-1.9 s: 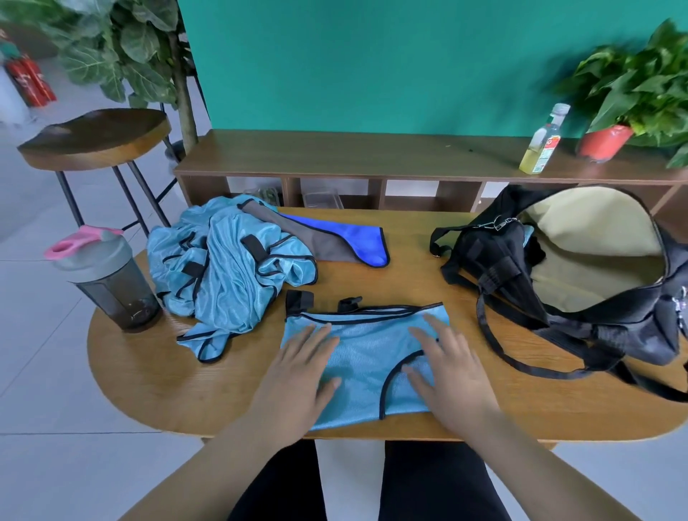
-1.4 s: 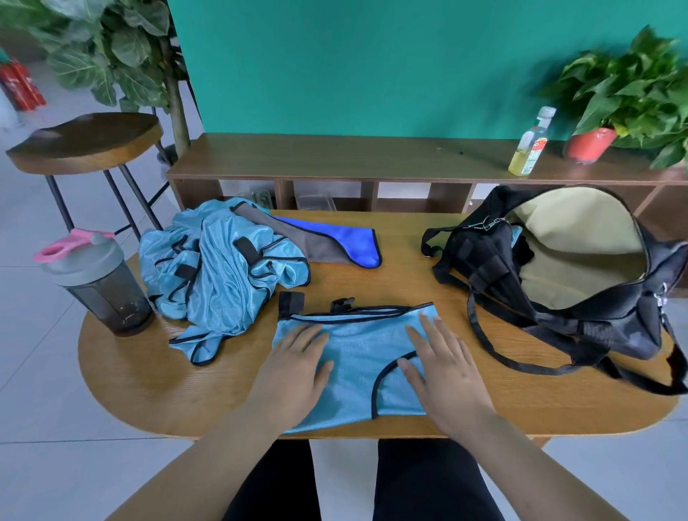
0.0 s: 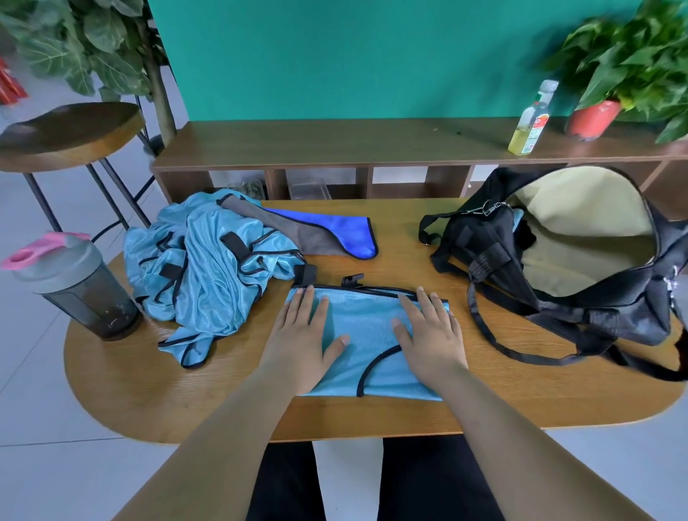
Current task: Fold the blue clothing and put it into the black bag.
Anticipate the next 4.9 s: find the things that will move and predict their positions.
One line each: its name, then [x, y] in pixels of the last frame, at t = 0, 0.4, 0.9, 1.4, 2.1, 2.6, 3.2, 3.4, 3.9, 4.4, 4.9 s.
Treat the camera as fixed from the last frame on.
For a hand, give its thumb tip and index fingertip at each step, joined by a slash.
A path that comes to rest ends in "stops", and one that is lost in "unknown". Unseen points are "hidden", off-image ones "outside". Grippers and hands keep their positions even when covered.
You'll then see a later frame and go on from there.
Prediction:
light blue vest with black trim: [365, 342] [366, 342] [364, 344] [364, 346] [356, 357] [338, 364] [336, 357] [337, 356] [328, 357] [319, 352] [336, 331]
left hand: [346, 332]/[323, 293] [420, 385]/[402, 329] [434, 417]/[417, 354] [467, 425]/[428, 355] [399, 374]/[394, 335] [303, 335]/[337, 354] [330, 298]/[327, 328] [337, 312]/[314, 318] [300, 320]/[304, 301] [295, 322]/[287, 295] [304, 330]/[293, 306]
right hand: [396, 317]/[405, 291] [438, 307]/[451, 292] [432, 319]/[442, 294] [426, 308]/[438, 299] [404, 294]/[412, 286] [341, 309]/[336, 307] [327, 381]/[326, 334] [313, 398]/[292, 368] [355, 349]/[343, 323] [316, 377]/[326, 352] [373, 371]/[355, 344]

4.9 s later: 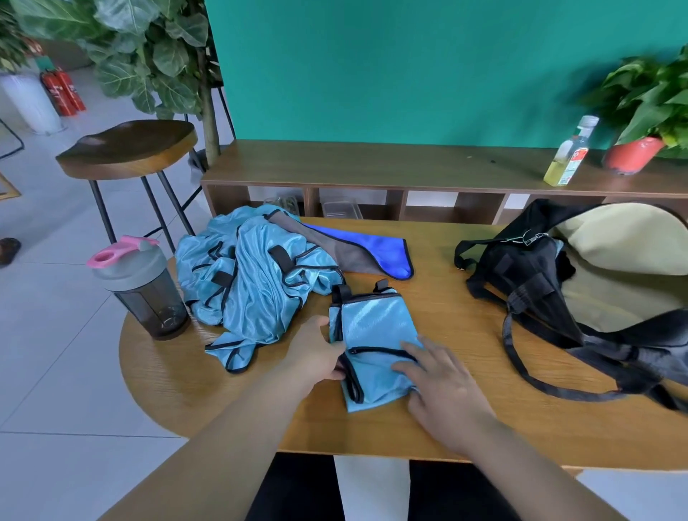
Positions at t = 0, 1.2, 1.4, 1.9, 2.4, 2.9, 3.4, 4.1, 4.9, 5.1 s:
light blue vest with black trim: [374, 348] [374, 352] [373, 353] [373, 356] [375, 356] [375, 360] [368, 354] [398, 363] stops
left hand: [342, 344]/[332, 320] [372, 352]/[360, 316] [373, 356]/[356, 320] [372, 358]/[357, 318] [374, 359]/[360, 321] [374, 361]/[358, 323] [365, 349]/[342, 313] [397, 346]/[394, 317] [386, 366]/[374, 325] [393, 408]/[392, 354]
right hand: [410, 392]/[392, 363] [387, 360]/[383, 332] [384, 369]/[383, 340] [349, 317]/[335, 295] [385, 314]/[385, 294] [345, 318]/[334, 302] [379, 332]/[383, 302] [404, 346]/[399, 316] [411, 357]/[412, 319] [420, 417]/[416, 359]

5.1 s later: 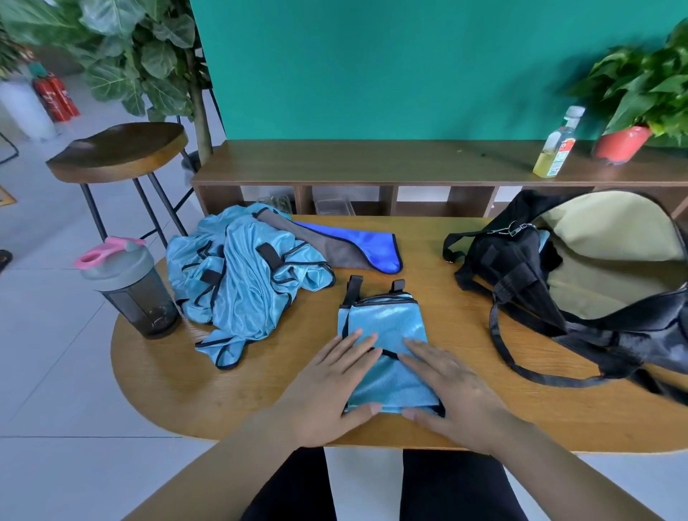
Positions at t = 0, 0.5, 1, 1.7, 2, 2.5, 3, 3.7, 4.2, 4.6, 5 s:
light blue vest with black trim: [385, 354] [382, 344] [395, 347] [399, 343] [394, 346] [392, 351] [391, 350] [400, 366] [403, 382] [423, 364] [507, 312]
left hand: [378, 399]/[378, 346] [378, 411]/[378, 359] [358, 332]/[347, 356] [385, 342]/[386, 313] [392, 351]/[383, 317] [393, 355]/[384, 317] [391, 353]/[380, 314] [350, 353]/[335, 335] [388, 354]/[373, 361] [409, 329]/[404, 331] [499, 273]/[489, 265]
right hand: [406, 406]/[402, 351] [421, 372]/[418, 368] [428, 316]/[426, 322] [420, 322]/[427, 308] [408, 349]/[399, 318] [402, 339]/[399, 315] [399, 344]/[403, 313] [404, 340]/[409, 337] [406, 360]/[425, 363] [433, 343]/[444, 344] [534, 295]/[547, 270]

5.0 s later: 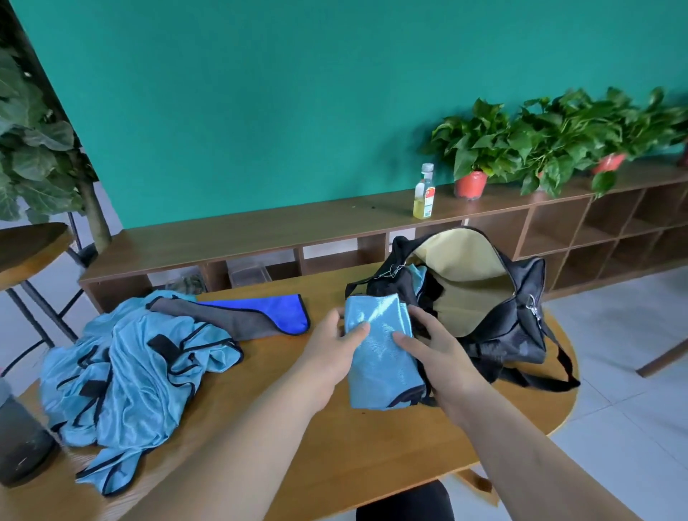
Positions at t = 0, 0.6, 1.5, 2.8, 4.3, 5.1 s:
light blue vest with black trim: [382, 351] [463, 309] [411, 269] hidden hidden hidden
light blue vest with black trim: [145, 387] [145, 387] [145, 387] [145, 387] [145, 387] [220, 372]
black duffel bag: [460, 301] [464, 290] [472, 281] [470, 276] [357, 333] [357, 333]
left hand: [368, 318]/[362, 312] [407, 289]/[432, 275] [381, 269]/[399, 270] [389, 275]/[413, 268] [188, 448]/[173, 419] [197, 449]/[183, 423]
right hand: [395, 332]/[406, 307] [476, 289]/[465, 281] [418, 272]/[419, 273] [405, 286]/[402, 264] [221, 442]/[227, 396] [243, 427]/[234, 428]

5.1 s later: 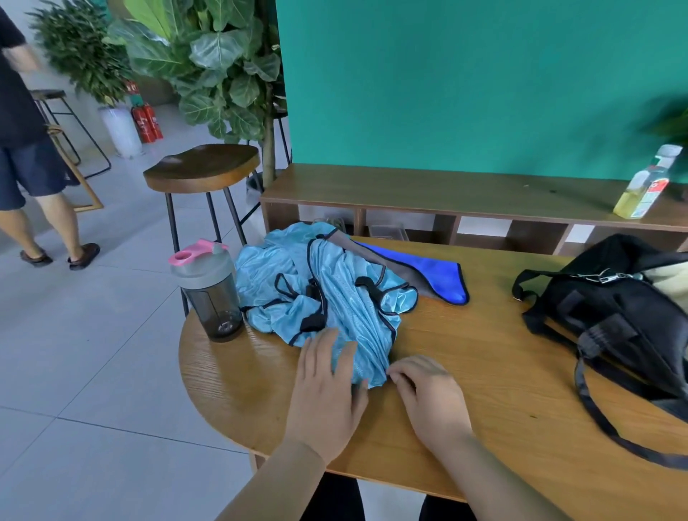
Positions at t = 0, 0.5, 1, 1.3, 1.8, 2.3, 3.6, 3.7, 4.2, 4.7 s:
light blue vest with black trim: [360, 314] [368, 320] [447, 349] [434, 355] [442, 353] [440, 400] [443, 338] [450, 340] [461, 351] [449, 340]
crumpled light blue vests: [279, 285] [292, 296] [303, 305] [297, 304] [302, 306] [311, 304] stops
left hand: [360, 376]/[350, 347] [369, 381]/[371, 363] [366, 374]/[348, 360] [361, 380]/[360, 351] [359, 377]/[348, 351] [402, 407]/[392, 379] [358, 347]/[365, 364] [362, 350]/[363, 370] [414, 393]/[416, 354] [340, 350]/[341, 333]
right hand: [398, 374]/[389, 371] [413, 368]/[402, 362] [528, 381]/[536, 362] [463, 387]/[481, 336] [502, 367]/[505, 362] [471, 412]/[497, 421] [546, 401]/[536, 364] [566, 405]/[562, 370] [484, 406]/[468, 393] [469, 396]/[477, 392]

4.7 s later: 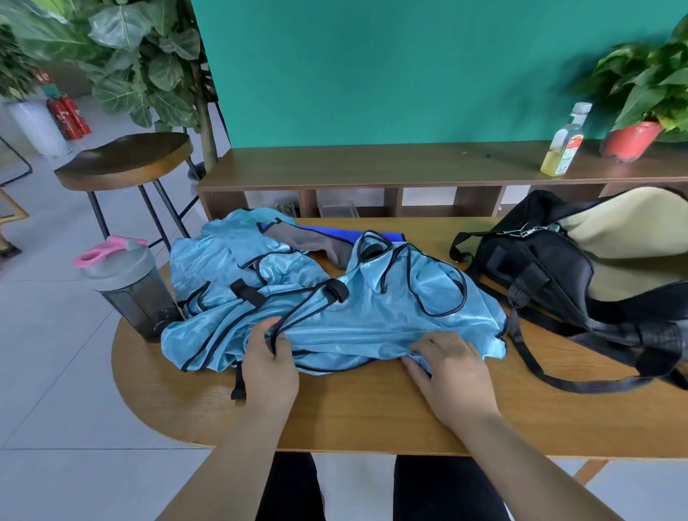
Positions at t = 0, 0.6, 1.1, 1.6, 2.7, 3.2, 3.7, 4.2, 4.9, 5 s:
left hand: [279, 333]/[278, 316] [275, 345]/[300, 338] [303, 354]/[315, 332] [324, 360]/[318, 351] [284, 314]/[283, 344] [297, 330]/[298, 320] [283, 323]/[285, 320] [287, 328]/[289, 319] [278, 316]/[281, 314] [275, 294]/[276, 291]
right hand: [407, 358]/[415, 353] [399, 369]/[396, 349] [460, 345]/[458, 324] [431, 353]/[436, 329] [507, 330]/[500, 316] [478, 331]/[483, 316] [501, 331]/[500, 319] [501, 325]/[499, 323] [501, 347]/[492, 311] [512, 323]/[499, 289]

